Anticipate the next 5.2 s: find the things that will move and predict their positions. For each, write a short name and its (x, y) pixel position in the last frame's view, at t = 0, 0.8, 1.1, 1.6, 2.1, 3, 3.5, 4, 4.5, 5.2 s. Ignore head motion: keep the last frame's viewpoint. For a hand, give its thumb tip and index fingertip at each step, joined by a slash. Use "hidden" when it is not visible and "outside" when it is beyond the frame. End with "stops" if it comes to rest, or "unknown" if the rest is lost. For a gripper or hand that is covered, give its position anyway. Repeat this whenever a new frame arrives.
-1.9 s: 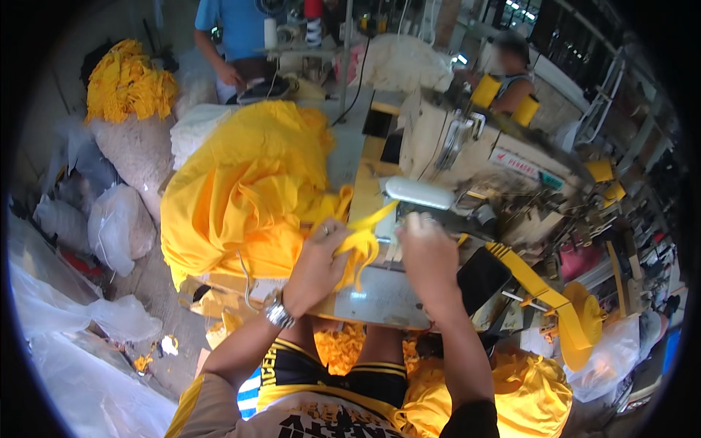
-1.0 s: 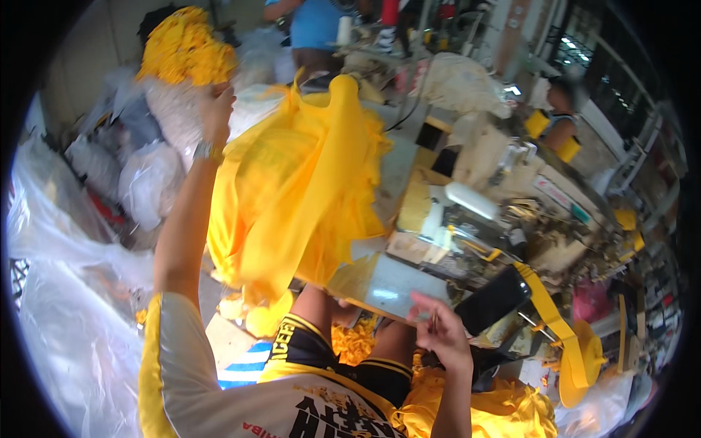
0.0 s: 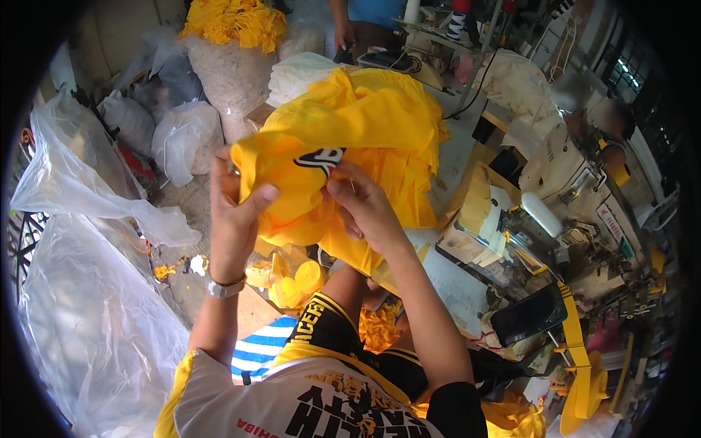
yellow sleeveless shirt with logo: (312, 170) (317, 241) (393, 192) (411, 220) (400, 236) (395, 197) (389, 208) (405, 214) (415, 205) (419, 206)
small metal thread snips: hidden hidden hidden hidden hidden (485, 296) (473, 302) hidden hidden (488, 313)
left hand: (271, 174)/(256, 152) (144, 0)/outside (480, 117)/(478, 115) (495, 209)/(489, 195) (286, 199)/(288, 173) (477, 260)/(479, 251) (498, 232)/(501, 229) (464, 243)/(497, 234) (475, 239)/(495, 240) (477, 263)/(497, 246)
right hand: (331, 186)/(326, 174) (448, 369)/(451, 357) (425, 412)/(438, 389) (448, 262)/(458, 255) (510, 300)/(516, 290) (466, 278)/(476, 256) (464, 286)/(458, 290) (469, 293)/(461, 294) (474, 295)/(469, 298) (476, 295)/(470, 298)

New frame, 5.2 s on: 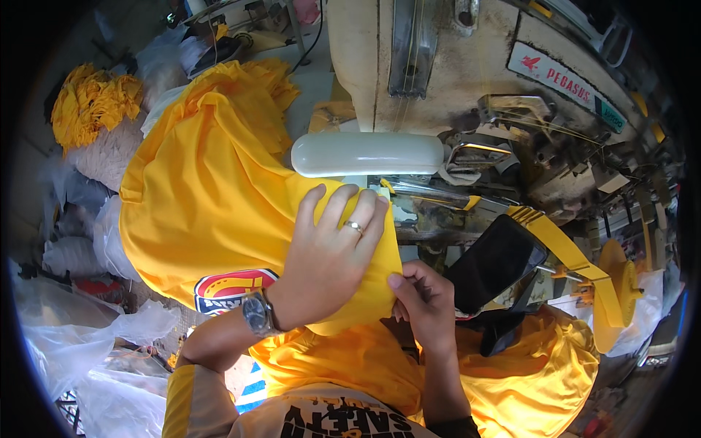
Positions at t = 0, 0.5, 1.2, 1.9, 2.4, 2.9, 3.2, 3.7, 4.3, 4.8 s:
yellow sleeveless shirt with logo: (246, 224) (248, 222) (273, 234) (298, 216) (297, 217) (319, 245) (312, 248) (297, 240) (293, 238) (290, 228)
small metal thread snips: (422, 288) (423, 265) (419, 258) (414, 252) (415, 256) (425, 261) (421, 261) (422, 254) (418, 260) (415, 267)
left hand: (362, 242)/(379, 205) (349, 208)/(360, 163) (277, 283)/(269, 272) (228, 161)/(225, 152) (262, 76)/(259, 61) (323, 294)/(316, 285) (304, 228)/(295, 212) (237, 262)/(230, 241) (255, 286)/(249, 272) (247, 277)/(243, 264)
right hand: (393, 275)/(389, 280) (392, 250)/(387, 258) (393, 240)/(388, 245) (383, 242)/(383, 248) (376, 250)/(383, 252) (391, 252)/(392, 253) (391, 246)/(389, 250) (387, 248)/(394, 259) (382, 251)/(390, 252) (381, 257)/(385, 259)

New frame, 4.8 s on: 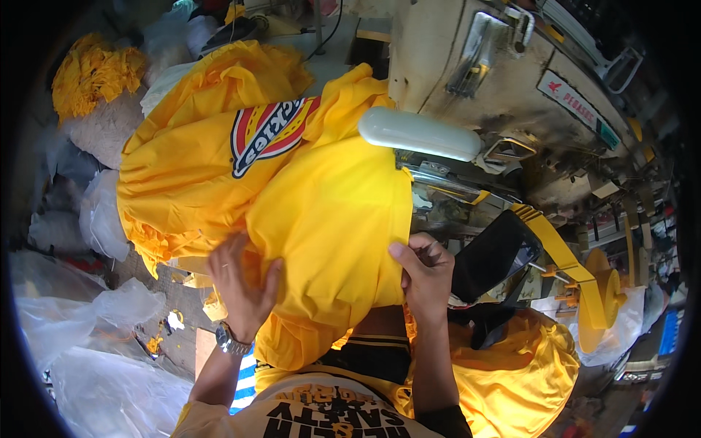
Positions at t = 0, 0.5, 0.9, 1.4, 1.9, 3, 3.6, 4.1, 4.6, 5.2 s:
yellow sleeveless shirt with logo: (307, 208) (277, 182) (278, 183) (260, 181) (253, 190) (260, 204) (320, 254) (317, 297) (248, 126) (199, 247)
small metal thread snips: (424, 256) (432, 248) (432, 236) (410, 235) (390, 272) hidden hidden hidden hidden hidden
left hand: (254, 255)/(253, 240) (191, 12)/outside (374, 236)/(396, 216) (376, 193)/(393, 176) (374, 172)/(384, 146) (380, 263)/(390, 240) (277, 84)/(284, 61) (465, 412)/(490, 390) (271, 361)/(258, 360) (172, 132)/(170, 128)
right hand: (393, 243)/(396, 247) (403, 233)/(402, 236) (404, 218)/(414, 207) (395, 223)/(416, 190) (373, 269)/(379, 247) (402, 200)/(413, 195) (506, 337)/(520, 319) (499, 332)/(510, 313) (194, 247)/(171, 204) (257, 277)/(265, 263)

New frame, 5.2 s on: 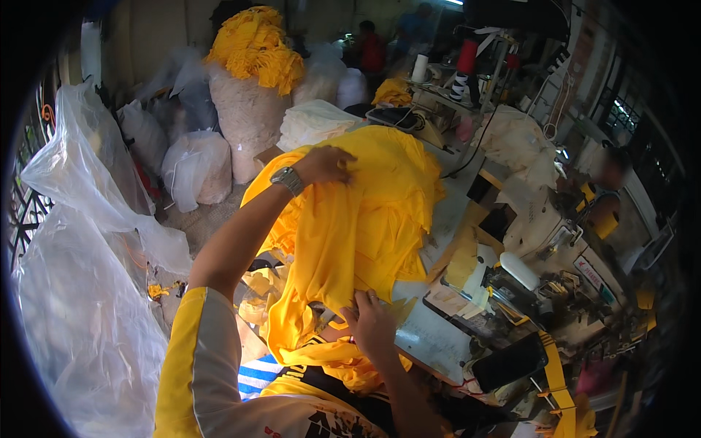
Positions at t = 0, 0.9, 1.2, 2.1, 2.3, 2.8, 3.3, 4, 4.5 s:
yellow sleeveless shirt with logo: (323, 263) (406, 249) (375, 274) (374, 272) (397, 303) (390, 264) (381, 262) (383, 261) (390, 227)
left hand: (353, 173)/(353, 169) (464, 116)/(464, 114) (448, 228)/(452, 224) (455, 336)/(474, 316) (360, 236)/(381, 220) (421, 168)/(434, 147) (431, 199)/(430, 188) (430, 199)/(430, 188) (394, 134)/(428, 136)
right hand: (351, 310)/(363, 304) (524, 405)/(525, 401) outside/(471, 431) (458, 356)/(470, 342) (489, 414)/(500, 400) (476, 325)/(477, 323) (462, 329)/(459, 327) (461, 329)/(456, 329) (399, 314)/(401, 275)

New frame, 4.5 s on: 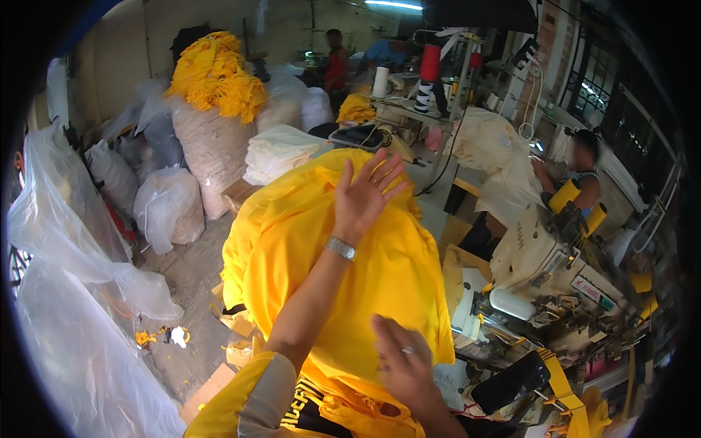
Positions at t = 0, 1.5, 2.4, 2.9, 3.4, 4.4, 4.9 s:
yellow sleeveless shirt with logo: (350, 285) (350, 285) (350, 285) (350, 285) (350, 285) (369, 330) (350, 312)
small metal thread snips: (402, 350) (367, 252) (330, 281) (306, 314) (366, 271) (430, 373) hidden
left hand: (347, 159)/(386, 154) (342, 174)/(378, 169) (337, 174)/(376, 167) (340, 175)/(378, 168) (336, 175)/(373, 168) (420, 303)/(430, 289) (447, 353)/(448, 344)
right hand: (379, 357)/(374, 322) (352, 254)/(353, 226) (311, 291)/(294, 257) (292, 323)/(268, 288) (332, 282)/(321, 249) (415, 370)/(430, 359) (419, 376)/(421, 375)

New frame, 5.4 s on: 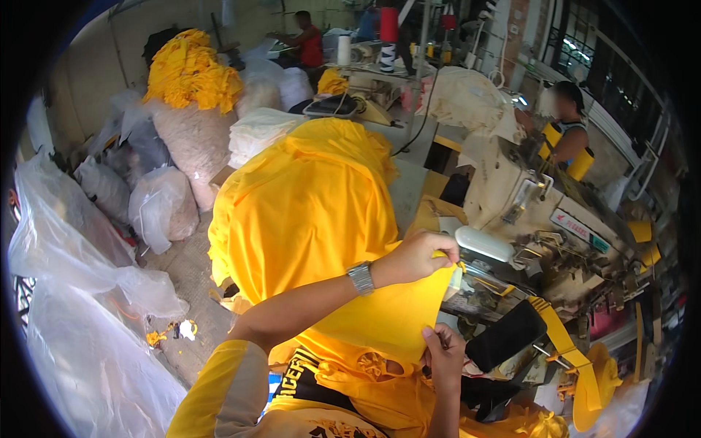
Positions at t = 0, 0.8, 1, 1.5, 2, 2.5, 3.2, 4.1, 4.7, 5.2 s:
yellow sleeveless shirt with logo: (334, 274) (361, 259) (377, 256) (396, 267) (391, 273) (386, 268) (407, 255) (376, 251) (392, 259) (361, 246)
small metal thread snips: hidden (447, 342) (455, 344) (458, 332) (462, 319) (459, 316) (458, 317) (466, 306) (472, 298) (465, 304)
left hand: (452, 261)/(454, 254) (430, 289)/(445, 269) (438, 288)/(452, 267) (337, 326)/(337, 318) (327, 275)/(324, 259) (309, 235)/(310, 217) (322, 222)/(327, 212) (348, 317)/(355, 291) (422, 272)/(407, 246) (441, 284)/(451, 276)
right hand: (426, 326)/(421, 333) (428, 334)/(422, 342) (437, 335)/(430, 343) (435, 319)/(433, 334) (441, 306)/(440, 316) (439, 304)/(439, 313) (432, 308)/(435, 311) (415, 370)/(417, 365) (452, 286)/(444, 284) (446, 297)/(444, 298)

